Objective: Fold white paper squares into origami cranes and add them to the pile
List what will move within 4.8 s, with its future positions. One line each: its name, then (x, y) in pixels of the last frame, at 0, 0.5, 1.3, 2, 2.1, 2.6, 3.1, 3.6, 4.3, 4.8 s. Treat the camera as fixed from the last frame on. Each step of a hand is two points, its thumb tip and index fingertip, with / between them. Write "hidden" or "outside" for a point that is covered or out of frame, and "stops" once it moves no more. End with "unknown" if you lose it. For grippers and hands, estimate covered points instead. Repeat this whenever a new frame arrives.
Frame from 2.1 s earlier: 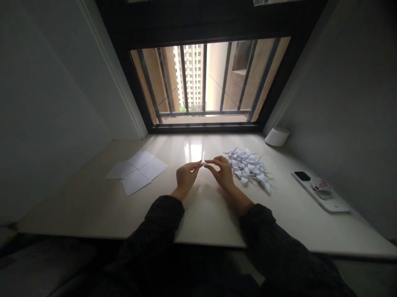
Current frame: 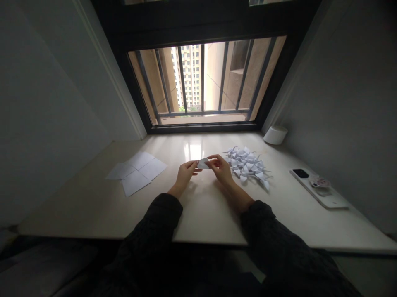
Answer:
left hand: (199, 161)/(200, 163) (195, 159)/(196, 160) (202, 163)/(198, 153) (202, 164)/(199, 156) (201, 163)/(199, 155) (200, 162)/(200, 157) (208, 171)/(209, 166) (208, 174)/(208, 166) (204, 175)/(205, 168) (201, 171)/(202, 164)
right hand: (207, 163)/(208, 160) (203, 167)/(205, 158) (203, 166)/(204, 165) (206, 165)/(206, 163) (206, 165)/(206, 163) (209, 162)/(206, 159) (208, 167)/(204, 160) (210, 166)/(205, 164) (209, 165)/(213, 166) (204, 171)/(203, 163)

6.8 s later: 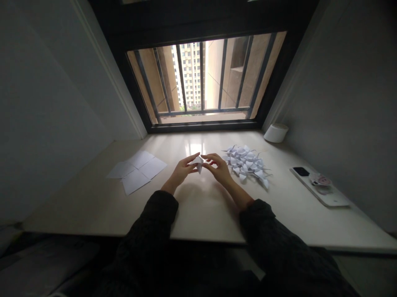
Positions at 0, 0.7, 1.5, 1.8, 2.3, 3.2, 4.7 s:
left hand: (199, 163)/(199, 154) (201, 164)/(201, 155) (203, 167)/(204, 163) (203, 167)/(204, 164) (204, 165)/(201, 154) stops

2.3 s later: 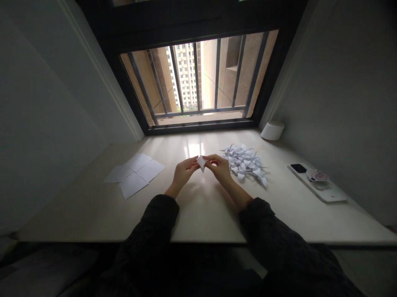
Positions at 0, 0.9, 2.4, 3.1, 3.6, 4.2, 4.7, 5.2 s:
left hand: (201, 166)/(198, 155) (197, 163)/(198, 158) (199, 164)/(199, 158) (198, 163)/(197, 161) (199, 164)/(197, 159) (199, 165)/(200, 165) (198, 163)/(199, 164) (197, 161)/(198, 163)
right hand: (203, 163)/(203, 158) (200, 167)/(197, 160) (204, 164)/(203, 160) (203, 161)/(202, 159) (203, 163)/(203, 159) (201, 164)/(201, 162) (200, 165)/(201, 169) (198, 167)/(198, 170)

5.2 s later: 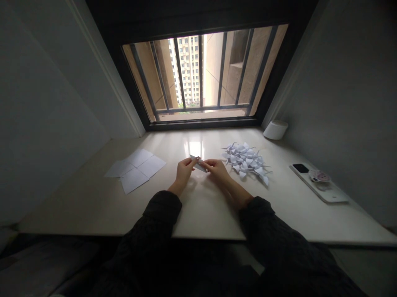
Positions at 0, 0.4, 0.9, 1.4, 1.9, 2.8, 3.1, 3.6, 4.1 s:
folded white origami paper: (198, 163) (197, 162) (197, 160) (196, 162) (195, 164) (195, 160) (202, 154) (197, 157) (200, 157)
left hand: (199, 158)/(200, 160) (196, 156)/(197, 157) (199, 158)/(200, 158) (192, 156)/(193, 156) (184, 152)/(188, 154) (192, 155)/(194, 156) (200, 157)/(202, 159) stops
right hand: (200, 163)/(200, 167) (198, 167)/(198, 168) (200, 165)/(199, 168) (198, 167)/(198, 169) (198, 168)/(198, 169) (197, 165)/(197, 167) (206, 158)/(203, 155) (202, 161)/(202, 154) (206, 156)/(204, 160)

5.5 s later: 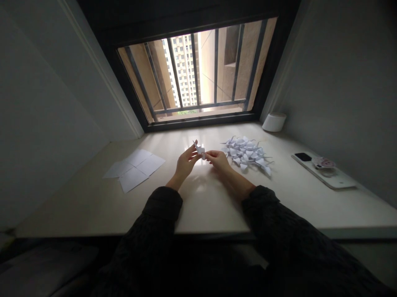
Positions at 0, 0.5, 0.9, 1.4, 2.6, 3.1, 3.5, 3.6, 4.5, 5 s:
left hand: (203, 155)/(198, 142) (203, 155)/(199, 144) (201, 154)/(199, 145) (198, 151)/(198, 144) (194, 149)/(198, 147) (197, 152)/(199, 155) (196, 152)/(199, 155) (196, 152)/(199, 155) (205, 156)/(199, 147) (204, 160)/(200, 148)

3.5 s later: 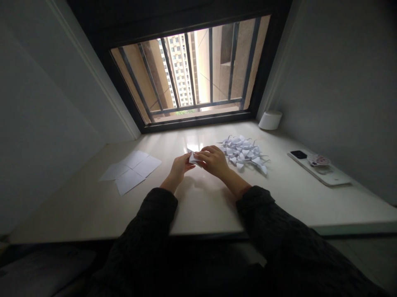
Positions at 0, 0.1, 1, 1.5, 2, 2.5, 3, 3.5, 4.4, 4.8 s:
left hand: (192, 153)/(195, 155) (191, 152)/(195, 155) (200, 157)/(195, 147) (199, 160)/(195, 149) (192, 155)/(188, 147) (193, 155)/(190, 149) (196, 156)/(192, 149) (192, 153)/(190, 144) (194, 157)/(195, 146) (197, 158)/(196, 146)
right hand: (196, 160)/(193, 158) (196, 160)/(193, 158) (205, 155)/(198, 150) (203, 156)/(197, 151) (196, 158)/(195, 150) (198, 155)/(196, 153) (201, 152)/(200, 151) (200, 148)/(198, 143) (197, 154)/(197, 149) (198, 153)/(197, 149)

